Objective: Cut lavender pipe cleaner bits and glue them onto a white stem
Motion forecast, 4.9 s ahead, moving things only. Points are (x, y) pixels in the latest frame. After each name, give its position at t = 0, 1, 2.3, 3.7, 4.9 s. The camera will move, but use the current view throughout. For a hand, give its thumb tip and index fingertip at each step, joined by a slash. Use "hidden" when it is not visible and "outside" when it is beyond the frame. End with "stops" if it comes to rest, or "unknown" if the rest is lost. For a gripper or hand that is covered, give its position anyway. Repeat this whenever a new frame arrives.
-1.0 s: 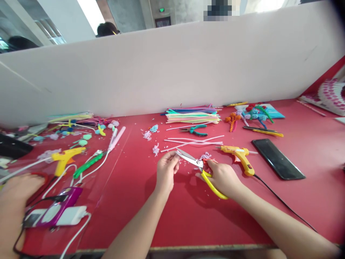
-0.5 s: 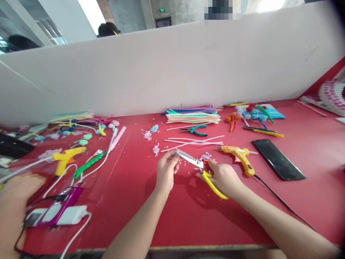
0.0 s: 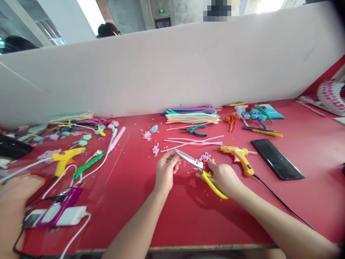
yellow-handled scissors: (202, 168) (209, 161) (200, 168) (208, 160) (200, 167)
short lavender pipe cleaner piece: (177, 153) (200, 173) (176, 154) (197, 168) (177, 154)
left hand: (179, 155)/(180, 155) (202, 173)/(201, 179) (180, 156)/(179, 158) (197, 167)/(197, 171) (179, 157)/(179, 157)

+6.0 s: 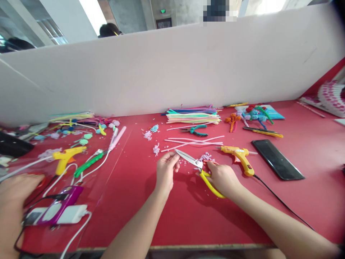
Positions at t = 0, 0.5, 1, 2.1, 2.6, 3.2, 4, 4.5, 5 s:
yellow-handled scissors: (201, 167) (207, 158) (216, 150) (215, 160) (211, 179) (205, 143) (213, 134) (211, 137) (211, 137)
long lavender pipe cleaner: hidden hidden hidden hidden hidden hidden hidden (193, 143) (178, 115)
left hand: (180, 155)/(179, 157) (185, 158)/(185, 160) (187, 161)/(183, 154) (167, 157)/(173, 153) (172, 146)/(176, 145) (171, 150)/(175, 146) (177, 152)/(182, 145) (181, 151)/(182, 153) (174, 149)/(177, 150)
right hand: (202, 172)/(211, 174) (204, 163)/(212, 160) (216, 155)/(222, 157) (224, 165)/(221, 157) (226, 185)/(215, 173) (217, 147)/(209, 138) (193, 142)/(191, 136) (215, 139)/(211, 138) (191, 145)/(190, 140)

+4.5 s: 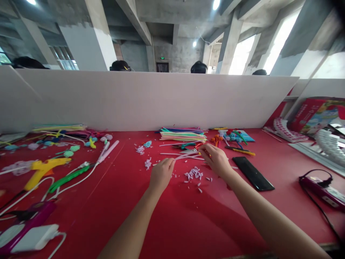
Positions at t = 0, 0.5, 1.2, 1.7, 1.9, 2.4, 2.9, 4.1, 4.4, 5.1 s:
long lavender pipe cleaner: (184, 155) (173, 130) (180, 151) (177, 150) (196, 161) (224, 164) (215, 164) (219, 178) (228, 169) (222, 173)
left hand: (173, 162)/(174, 165) (167, 159)/(170, 161) (180, 167)/(180, 173) (178, 166)/(176, 173) (190, 174)/(189, 180) (186, 167)/(187, 178) (173, 163)/(173, 160) (179, 161)/(182, 162) (186, 176)/(187, 177) (190, 180)/(188, 181)
right hand: (202, 150)/(199, 151) (183, 160)/(182, 155) (200, 170)/(195, 172) (197, 171)/(194, 171) (193, 172)/(186, 170) (200, 164)/(197, 168) (200, 163)/(197, 165) (194, 177)/(193, 180) (201, 167)/(201, 171) (193, 176)/(190, 176)

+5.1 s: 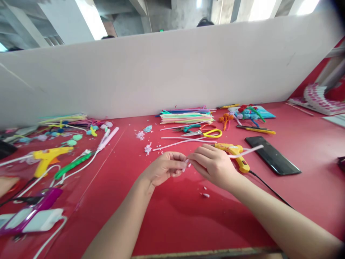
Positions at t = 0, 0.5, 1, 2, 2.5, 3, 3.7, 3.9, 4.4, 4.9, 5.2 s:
long lavender pipe cleaner: (231, 158) (236, 170) (235, 175) (243, 172) (236, 160) (238, 163) (190, 155) (187, 152) stops
left hand: (188, 167)/(186, 167) (189, 162)/(188, 162) (188, 156)/(186, 153) (190, 157)/(189, 163) (191, 160)/(189, 165) (189, 163)/(187, 169) (188, 155)/(188, 155) (187, 154)/(187, 155) (190, 156)/(189, 156) (189, 157)/(186, 155) (188, 158)/(185, 155)

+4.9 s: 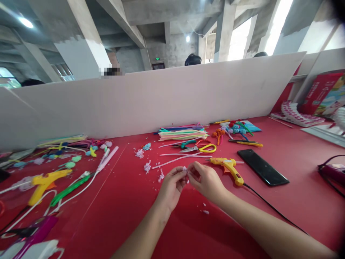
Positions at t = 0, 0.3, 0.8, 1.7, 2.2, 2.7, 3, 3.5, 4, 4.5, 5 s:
long lavender pipe cleaner: (185, 169) (185, 170) (224, 202) (222, 209) (222, 210) (219, 209) (225, 224) (237, 210) (228, 213) (222, 172) (222, 172)
left hand: (187, 173)/(184, 171) (187, 174)/(184, 172) (184, 174)/(185, 176) (191, 175)/(192, 182) (190, 176)/(191, 182) (185, 171)/(185, 178) (186, 174)/(186, 180) (191, 190)/(190, 194) (186, 172)/(186, 178) (189, 181)/(187, 186) (189, 172)/(188, 178)
right hand: (191, 176)/(190, 173) (191, 174)/(189, 174) (189, 175)/(188, 178) (194, 177)/(194, 180) (193, 179)/(192, 181) (192, 177)/(194, 181) (192, 178)/(193, 184) (196, 186)/(193, 189) (192, 178)/(192, 181) (194, 179)/(193, 184) (194, 176)/(196, 182)

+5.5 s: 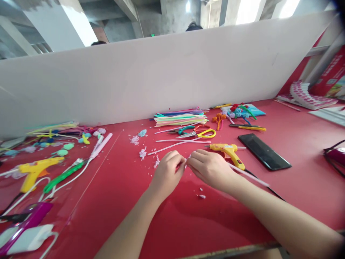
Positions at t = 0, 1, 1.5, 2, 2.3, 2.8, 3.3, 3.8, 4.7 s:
long lavender pipe cleaner: (231, 165) (230, 167) (229, 171) (228, 162) (188, 159) (224, 162) (188, 158) (192, 152) (199, 173)
left hand: (184, 163)/(185, 169) (185, 163)/(185, 171) (186, 159)/(185, 164) (184, 163)/(185, 169) (184, 160)/(184, 164) (181, 163)/(183, 171) (189, 163)/(189, 162) (183, 159)/(182, 160) (187, 163)/(187, 162)
right hand: (191, 166)/(191, 170) (192, 167)/(191, 171) (190, 159)/(192, 165) (192, 163)/(190, 167) (189, 159)/(191, 166) (190, 166)/(190, 171) (190, 157)/(189, 162) (202, 146)/(197, 146) (193, 161)/(189, 160)

